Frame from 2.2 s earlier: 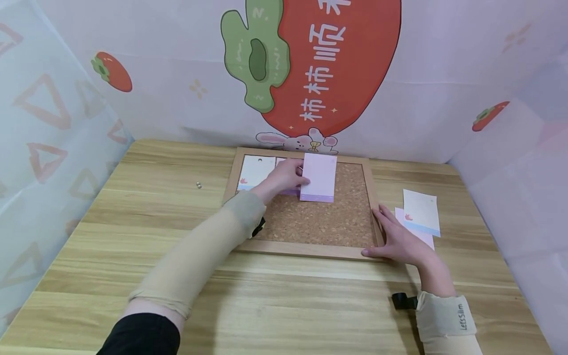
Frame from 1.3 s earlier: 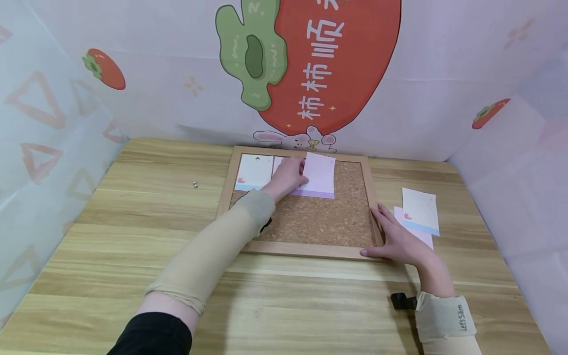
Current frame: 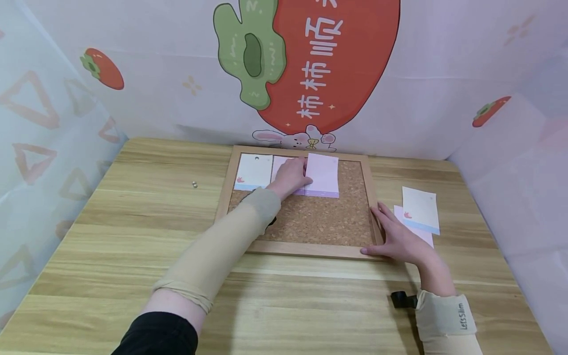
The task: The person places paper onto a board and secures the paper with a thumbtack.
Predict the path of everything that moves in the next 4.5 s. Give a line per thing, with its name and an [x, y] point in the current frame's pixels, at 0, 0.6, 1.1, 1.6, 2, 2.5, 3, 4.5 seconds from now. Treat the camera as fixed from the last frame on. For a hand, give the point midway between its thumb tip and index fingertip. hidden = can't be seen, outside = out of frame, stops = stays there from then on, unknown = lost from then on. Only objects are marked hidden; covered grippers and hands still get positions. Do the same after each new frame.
left hand: [306, 176] [307, 169] [307, 173] [307, 172] [307, 171] [297, 167] [220, 163] [191, 186]
right hand: [363, 227] [353, 222] [334, 209] [326, 202] stops

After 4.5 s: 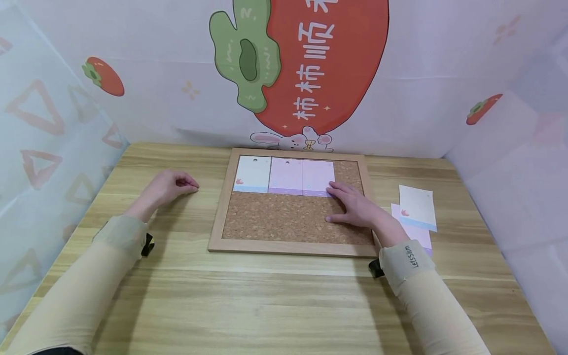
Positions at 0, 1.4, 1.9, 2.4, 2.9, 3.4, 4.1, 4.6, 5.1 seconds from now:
small metal thumbtack: [196, 188] [196, 184] [210, 181] [219, 177] [224, 177] [236, 176] [263, 173] [288, 173] [302, 174]
left hand: [191, 188] [190, 186] [204, 181] [215, 177] [218, 179] [230, 176] [259, 174] [284, 174] [299, 175]

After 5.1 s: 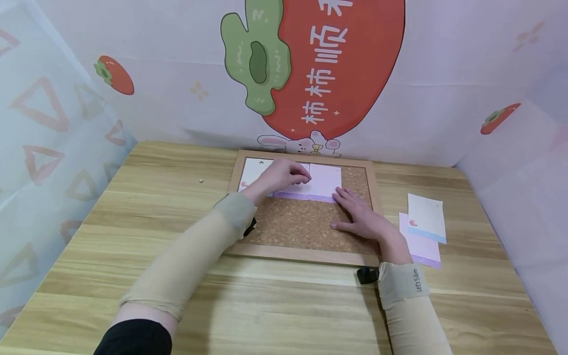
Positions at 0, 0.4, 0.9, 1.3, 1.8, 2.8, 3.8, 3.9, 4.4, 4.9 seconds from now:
small metal thumbtack: [309, 178] [317, 176] [321, 170] [326, 168] stops
left hand: [305, 180] [314, 175] [318, 169] stops

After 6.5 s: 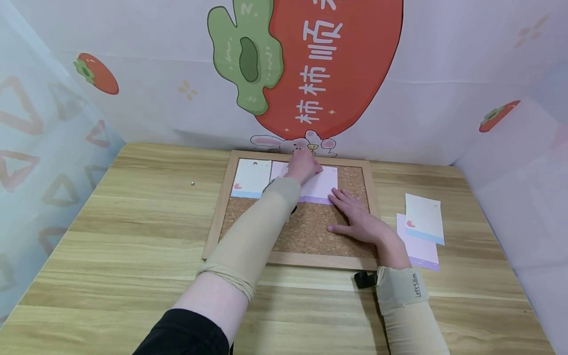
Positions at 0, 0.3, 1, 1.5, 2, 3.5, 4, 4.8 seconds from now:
left hand: [316, 168] [316, 168] [314, 163] [314, 160] [271, 173] [222, 199] stops

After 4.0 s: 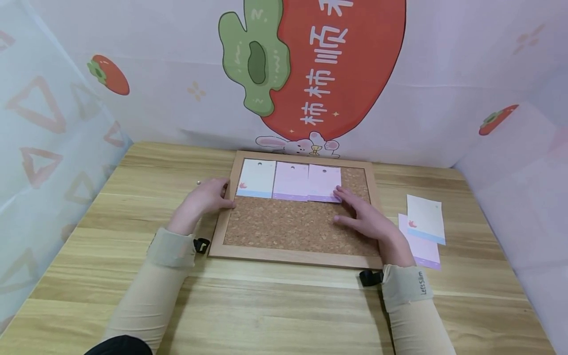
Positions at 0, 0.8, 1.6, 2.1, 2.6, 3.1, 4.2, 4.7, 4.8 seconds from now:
right hand: [330, 204] [353, 200] [414, 202] [430, 219] [434, 235] [435, 231] [435, 228] [438, 219] [438, 219]

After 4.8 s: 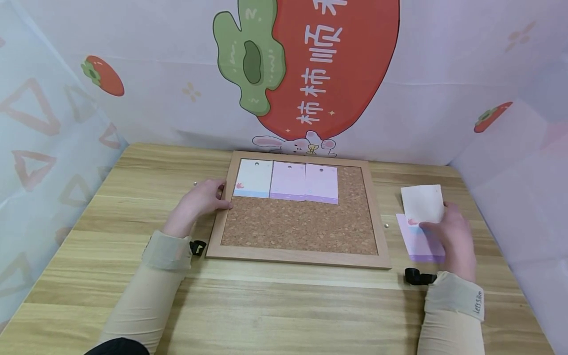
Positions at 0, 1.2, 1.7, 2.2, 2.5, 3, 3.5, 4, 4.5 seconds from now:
white note paper with blue stripe: [422, 206] [426, 192] [398, 191] [367, 206] [362, 212] [354, 219] [355, 223] [354, 225] [354, 228]
right hand: [434, 216] [438, 199] [407, 201] [380, 216] [374, 221] [367, 222] [365, 214] [363, 217] [361, 225]

